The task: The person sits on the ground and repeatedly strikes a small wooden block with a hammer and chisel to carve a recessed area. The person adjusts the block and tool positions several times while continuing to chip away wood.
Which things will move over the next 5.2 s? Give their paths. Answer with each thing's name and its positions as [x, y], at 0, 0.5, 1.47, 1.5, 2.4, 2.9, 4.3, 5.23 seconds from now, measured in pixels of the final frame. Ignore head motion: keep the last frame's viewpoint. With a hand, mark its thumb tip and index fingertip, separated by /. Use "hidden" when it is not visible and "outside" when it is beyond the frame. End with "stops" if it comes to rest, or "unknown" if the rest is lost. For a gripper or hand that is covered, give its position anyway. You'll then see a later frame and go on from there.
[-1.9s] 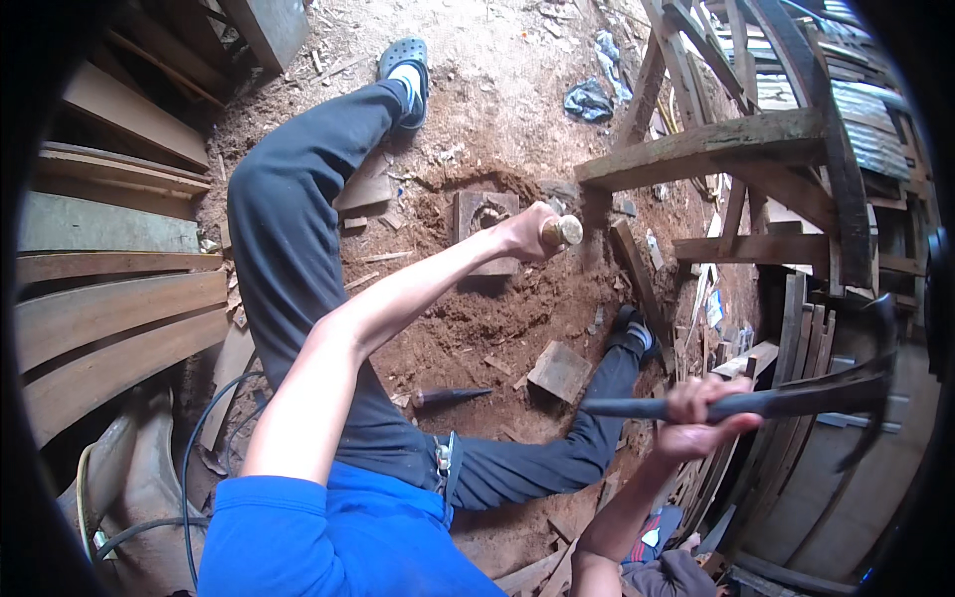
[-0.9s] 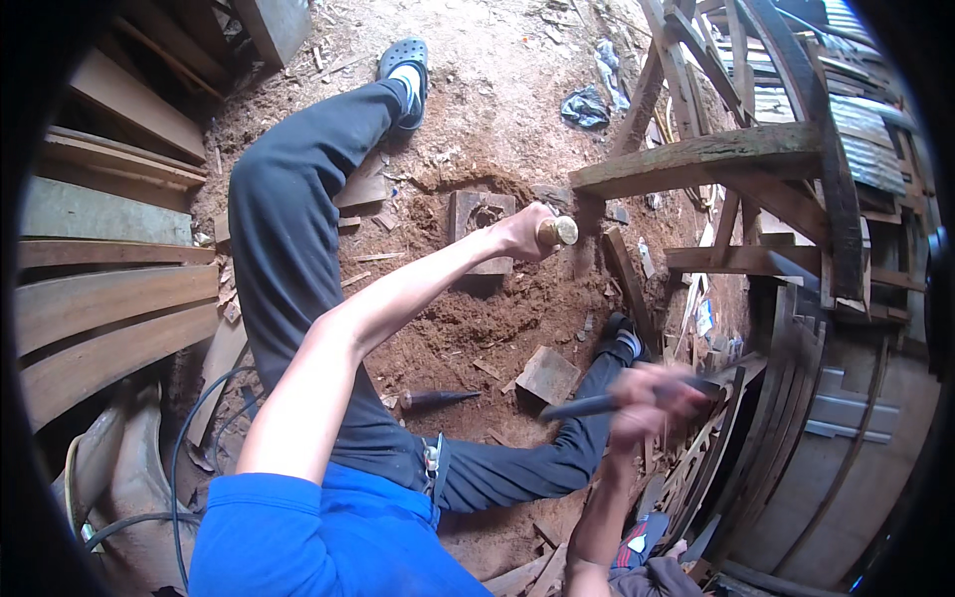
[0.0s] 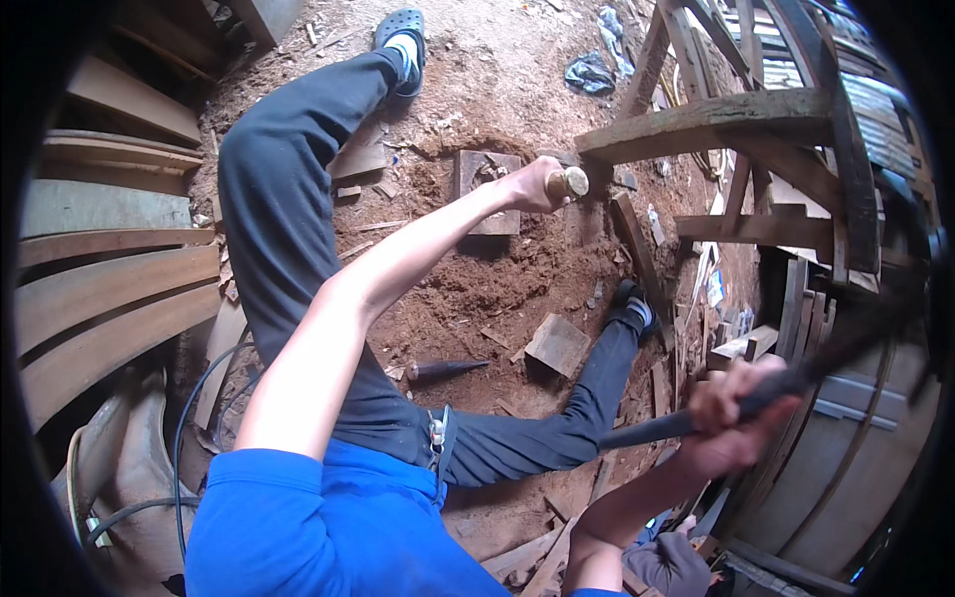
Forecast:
claw hammer with blue handle: [783, 385] [789, 400] [602, 279] [598, 288] [561, 217] [562, 225] [536, 255] [521, 313]
wooden-handled chisel: [546, 184] [545, 181] [549, 175] [550, 177] [501, 211] [492, 226] [444, 280] [472, 262]
left hand: [557, 198]/[560, 196] [558, 197]/[559, 198] [561, 192]/[570, 191] [562, 191]/[571, 191] [511, 247]/[510, 226] [520, 250]/[500, 240] [427, 322]/[454, 320] [470, 300]/[479, 291]
right hand: [798, 407]/[747, 392] [805, 432]/[754, 409] [624, 305]/[607, 327] [583, 294]/[576, 325] [557, 207]/[548, 233] [563, 205]/[551, 235] [539, 224]/[525, 247] [524, 293]/[507, 315]

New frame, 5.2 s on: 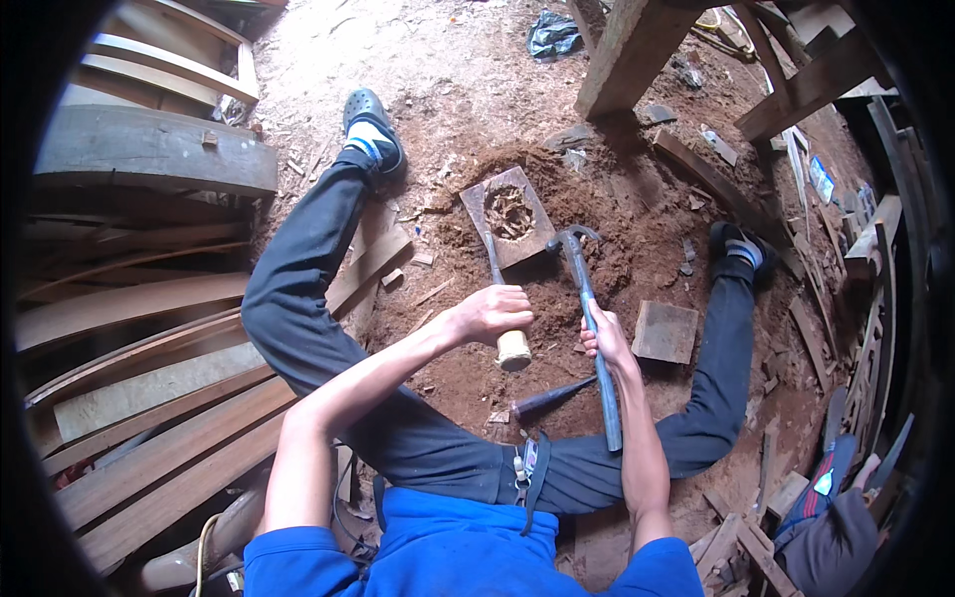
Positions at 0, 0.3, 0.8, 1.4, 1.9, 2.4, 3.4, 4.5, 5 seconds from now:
claw hammer with blue handle: [592, 321] [592, 319] [588, 329] [585, 341] [588, 333] [592, 323] [609, 307] stops
wooden-handled chisel: [503, 298] [546, 277] [517, 294] [549, 264] [573, 241] [519, 303] [386, 215] [315, 214] [317, 216]
left hand: [519, 335]/[520, 325] [568, 312]/[571, 305] [546, 312]/[532, 304] [574, 281]/[564, 269] [603, 264]/[600, 246] [543, 340]/[544, 331] [401, 185]/[395, 201] [327, 178]/[317, 191] [331, 179]/[320, 190]
right hand: [593, 297]/[587, 326] [593, 299]/[587, 327] [586, 309]/[584, 334] [574, 317]/[578, 338] [581, 318]/[583, 339] [587, 313]/[587, 324] [532, 298]/[576, 259] [567, 242]/[501, 187] [536, 229]/[461, 216]

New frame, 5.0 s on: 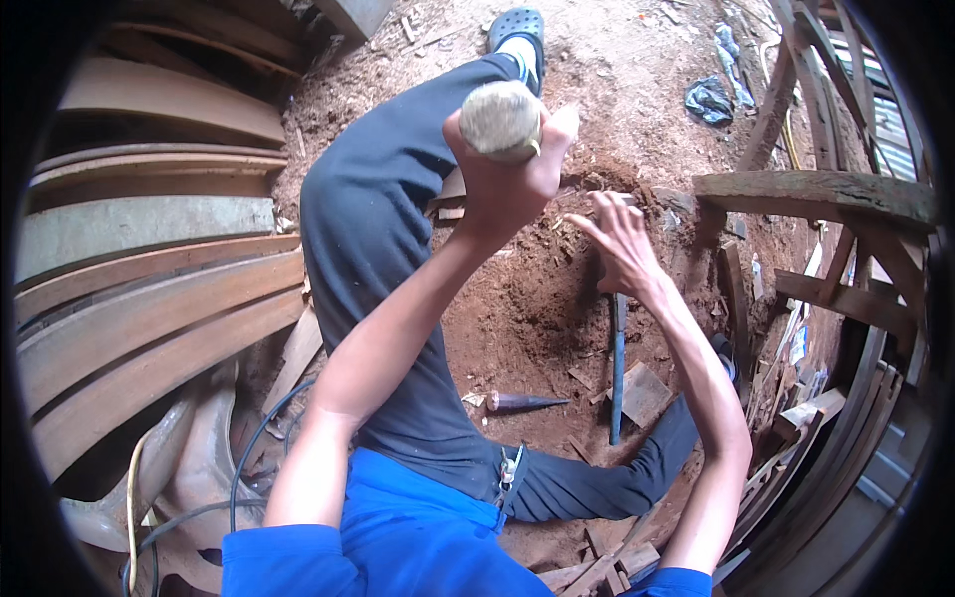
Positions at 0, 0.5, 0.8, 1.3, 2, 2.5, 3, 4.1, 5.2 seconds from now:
wooden-handled chisel: [504, 137] [532, 164] [568, 199] [573, 200] [638, 225] [637, 197] [579, 184] [612, 200] [639, 225]
wooden block with carved recess: [615, 242] [625, 256] [614, 267] [602, 248] [600, 247] [600, 247] [592, 256] [592, 251] [592, 247]
left hand: [561, 117]/[536, 114] [580, 136]/[561, 145] [603, 178]/[582, 182] [604, 178]/[585, 186] [667, 225]/[656, 229] [667, 188]/[659, 177] [616, 159]/[598, 158] [641, 169]/[634, 174] [667, 232]/[652, 197]
right hand: [618, 264]/[574, 212] [598, 272]/[663, 277] [565, 286]/[626, 293] [549, 262]/[612, 270] [546, 351]/[573, 337] [548, 318]/[590, 308] [538, 268]/[611, 280] [534, 276]/[603, 254] [592, 294]/[601, 224]

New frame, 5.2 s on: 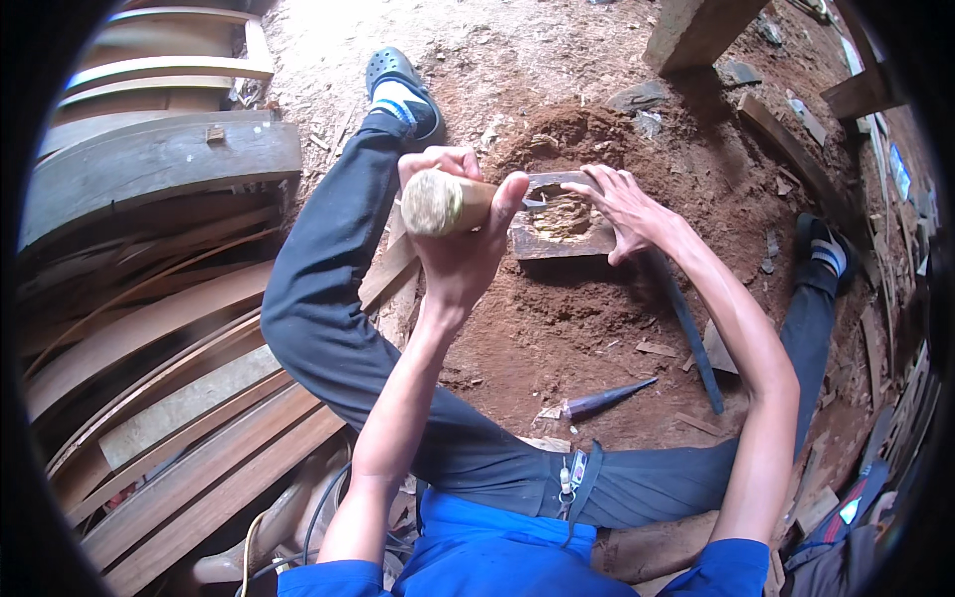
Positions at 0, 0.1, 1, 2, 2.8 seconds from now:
wooden-handled chisel: [475, 201] [477, 190] [491, 214] [507, 191] [531, 195]
left hand: [527, 175]/[467, 160] [535, 159]/[488, 147] [529, 202]/[521, 203] [548, 186]/[536, 176] [587, 186]/[556, 190]
right hand: [616, 256]/[568, 183] [614, 255]/[567, 180] [582, 254]/[564, 169] [594, 249]/[583, 165] unknown

